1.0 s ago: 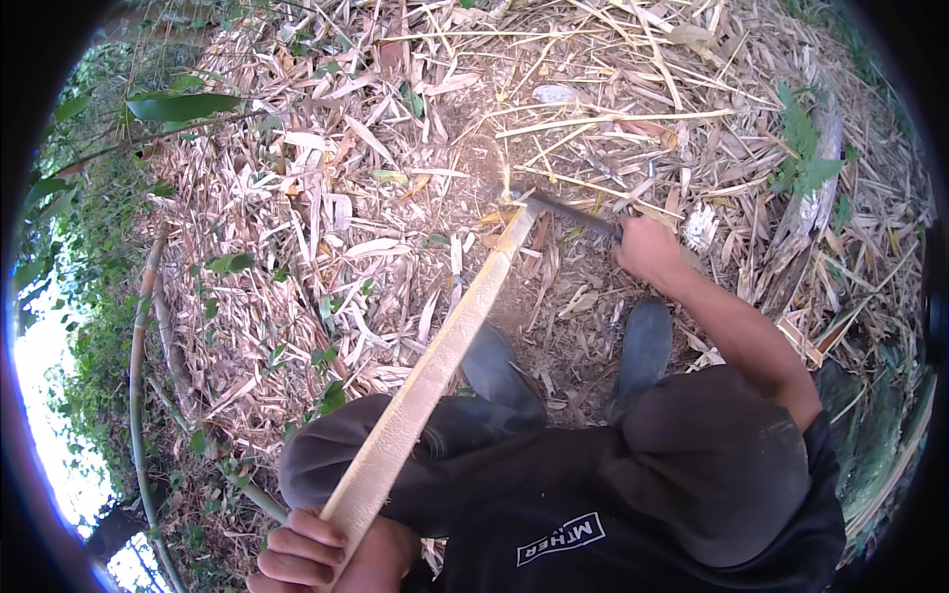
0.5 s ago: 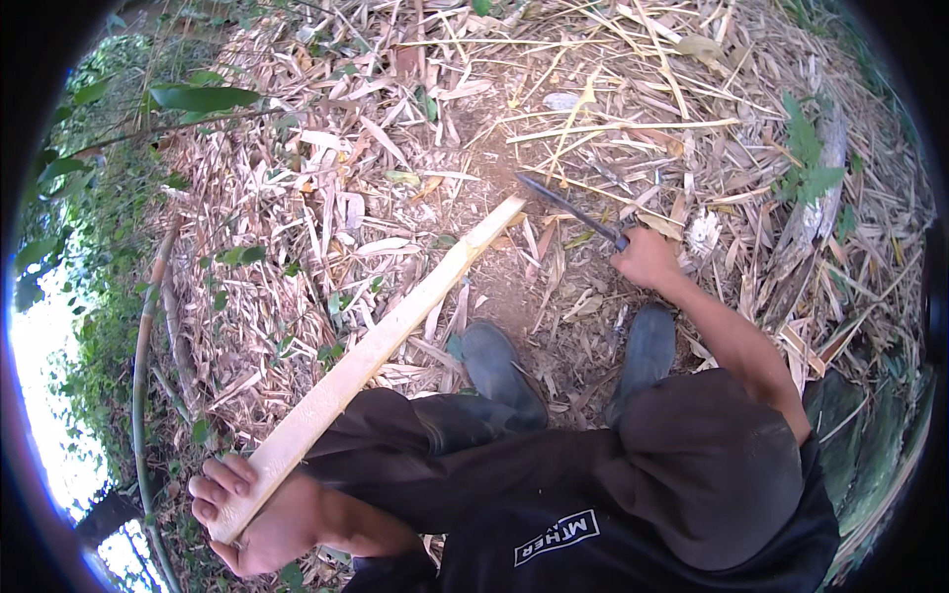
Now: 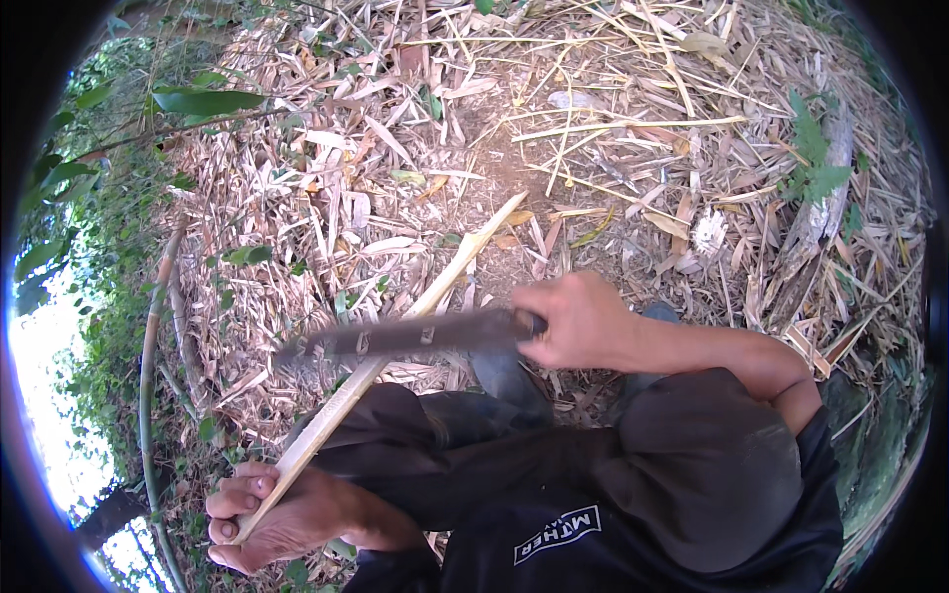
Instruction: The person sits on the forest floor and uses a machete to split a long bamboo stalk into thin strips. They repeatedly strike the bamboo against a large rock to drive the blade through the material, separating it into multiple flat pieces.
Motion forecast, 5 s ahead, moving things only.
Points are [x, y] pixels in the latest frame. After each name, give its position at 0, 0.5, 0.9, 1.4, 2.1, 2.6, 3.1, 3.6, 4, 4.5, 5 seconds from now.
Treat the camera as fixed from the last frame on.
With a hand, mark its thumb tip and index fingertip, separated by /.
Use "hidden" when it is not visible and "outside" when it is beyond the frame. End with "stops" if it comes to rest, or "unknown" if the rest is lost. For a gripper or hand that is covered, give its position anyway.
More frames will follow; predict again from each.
flat bamboo strip: [378, 360] [398, 360] [384, 356] [214, 278] [189, 333] [176, 351] [173, 331] [190, 350] [187, 359] [187, 349] [185, 349]
machete with perforated dark blade: [423, 335] [481, 232] [471, 223] [468, 176] [488, 39] [445, 115] [472, 182] [623, 54] [482, 112] [458, 159] [484, 155]
left hand: [235, 539]/[214, 520] [251, 578]/[267, 542] [242, 584]/[248, 541] unknown
right hand: [536, 328]/[539, 311] [552, 276]/[559, 263] [548, 270]/[555, 258] [537, 262]/[540, 249] [499, 226]/[501, 219] [505, 241]/[506, 236] [518, 256]/[524, 230] [543, 235]/[543, 219] [540, 233]/[539, 213] [541, 246]/[541, 226] [554, 224]/[550, 206]

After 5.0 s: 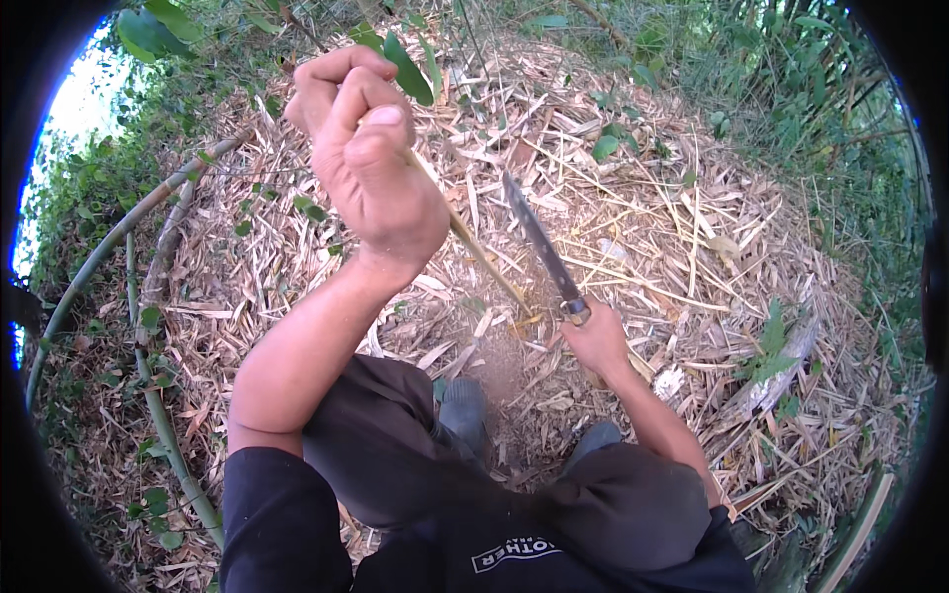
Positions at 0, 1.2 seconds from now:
flat bamboo strip: [455, 222] [428, 224]
machete with perforated dark blade: [549, 255] [522, 241]
left hand: [387, 114]/[397, 134] [360, 122]/[372, 136]
right hand: [571, 323]/[573, 311] [549, 329]/[552, 315]

